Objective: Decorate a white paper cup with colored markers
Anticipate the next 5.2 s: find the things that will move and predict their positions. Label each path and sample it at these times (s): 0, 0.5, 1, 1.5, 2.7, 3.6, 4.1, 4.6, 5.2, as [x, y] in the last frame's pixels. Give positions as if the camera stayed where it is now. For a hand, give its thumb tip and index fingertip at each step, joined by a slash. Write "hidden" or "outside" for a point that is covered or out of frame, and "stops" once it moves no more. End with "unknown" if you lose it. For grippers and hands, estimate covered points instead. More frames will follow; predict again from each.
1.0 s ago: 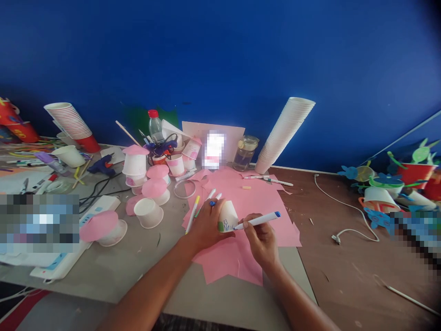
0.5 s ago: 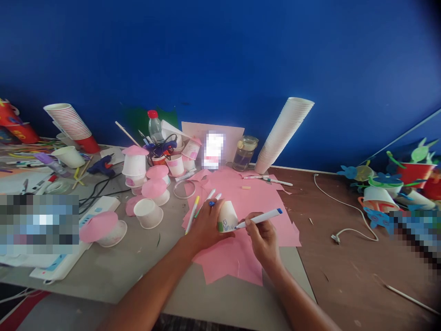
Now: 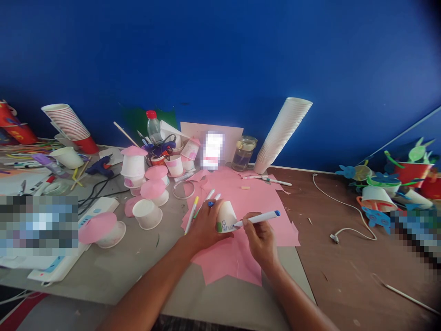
white paper cup with drawings: [226, 217] [227, 217] [228, 218] [229, 219] [233, 225] [230, 222] stops
blue marker with white barrel: [257, 219] [256, 219] [268, 219] [256, 218] [252, 218] [260, 223] [253, 223] stops
left hand: [233, 237]/[223, 199] [232, 237]/[223, 200] [234, 236]/[223, 200] [235, 237]/[224, 200] [236, 244]/[230, 203] [236, 238]/[229, 205] stops
right hand: [246, 219]/[244, 223] [245, 220]/[244, 224] [256, 213]/[253, 207] [245, 214]/[245, 203] [239, 218]/[244, 203] [250, 222]/[242, 228] [244, 223]/[238, 233] stops

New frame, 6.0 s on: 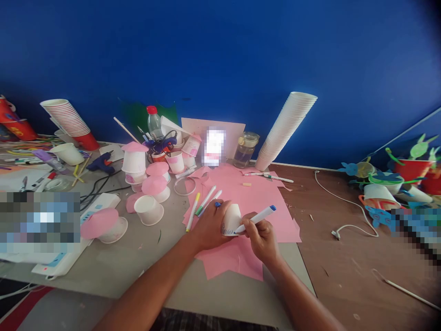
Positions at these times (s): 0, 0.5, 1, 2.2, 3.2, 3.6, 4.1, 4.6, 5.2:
blue marker with white barrel: [255, 220] [267, 215] [275, 214] [262, 220] stops
left hand: [241, 234]/[233, 204] [237, 234]/[232, 201] [233, 230]/[226, 197] [234, 230]/[227, 199] stops
right hand: [245, 219]/[242, 231] [259, 211]/[251, 217] [265, 209]/[260, 200] [249, 216]/[243, 218] stops

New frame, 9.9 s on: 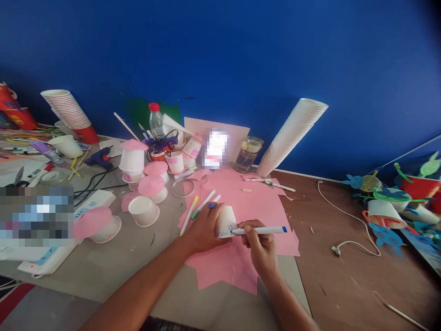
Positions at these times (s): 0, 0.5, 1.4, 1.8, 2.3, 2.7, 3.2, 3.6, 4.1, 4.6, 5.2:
blue marker with white barrel: [259, 231] [258, 233] [258, 232] [257, 233] [262, 230] [261, 230] [259, 230] [262, 229] [261, 229] [261, 229] [273, 224]
right hand: [246, 224]/[240, 231] [244, 227]/[239, 232] [245, 226]/[239, 231] [244, 227]/[238, 232] [248, 224]/[242, 232] [247, 224]/[242, 231] [246, 224]/[240, 232] [248, 222]/[242, 231] [247, 222]/[242, 231] [247, 222]/[241, 231] [264, 216]/[254, 214]

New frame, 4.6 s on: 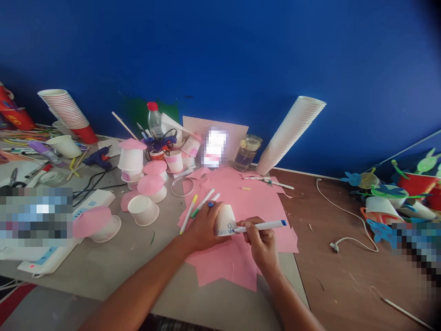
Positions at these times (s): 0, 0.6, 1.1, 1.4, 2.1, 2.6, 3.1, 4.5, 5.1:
white paper cup with drawings: [225, 220] [224, 221] [226, 221] [228, 222] [229, 225] [228, 222] [227, 221] [229, 221] [235, 213]
blue marker with white barrel: [260, 226] [272, 222] [262, 221] [251, 223] [248, 223] [265, 230] [262, 231] [272, 225] [273, 223]
blue marker cap: [210, 204] [210, 204] [209, 205] [209, 205] [213, 208] [212, 207] [211, 206] [213, 205] [221, 195]
left hand: [230, 240]/[225, 204] [232, 239]/[225, 203] [230, 238]/[223, 202] [229, 239]/[223, 203] [234, 244]/[226, 201] [232, 240]/[226, 204] [230, 239]/[226, 204] [236, 239]/[229, 205] [240, 229]/[236, 202]
right hand: [247, 220]/[241, 229] [263, 214]/[253, 212] [253, 213]/[253, 204] [240, 218]/[241, 206] [233, 223]/[242, 205] [265, 221]/[246, 222] [244, 227]/[242, 232] [262, 215]/[253, 209] [262, 216]/[252, 215]

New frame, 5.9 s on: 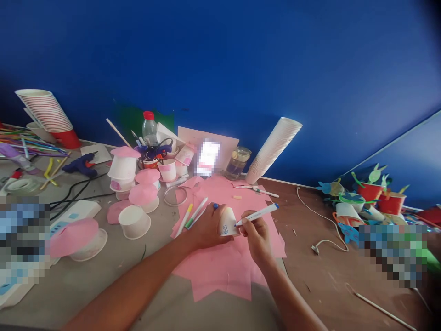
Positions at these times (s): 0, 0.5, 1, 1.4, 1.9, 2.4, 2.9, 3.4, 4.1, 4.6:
blue marker with white barrel: [257, 215] [255, 219] [255, 221] [255, 224] [252, 224] stops
right hand: [242, 217]/[243, 220] [243, 219]/[240, 226] [239, 222]/[238, 226] [241, 224]/[238, 225] [239, 224]/[238, 229] [239, 226]/[238, 233] stops

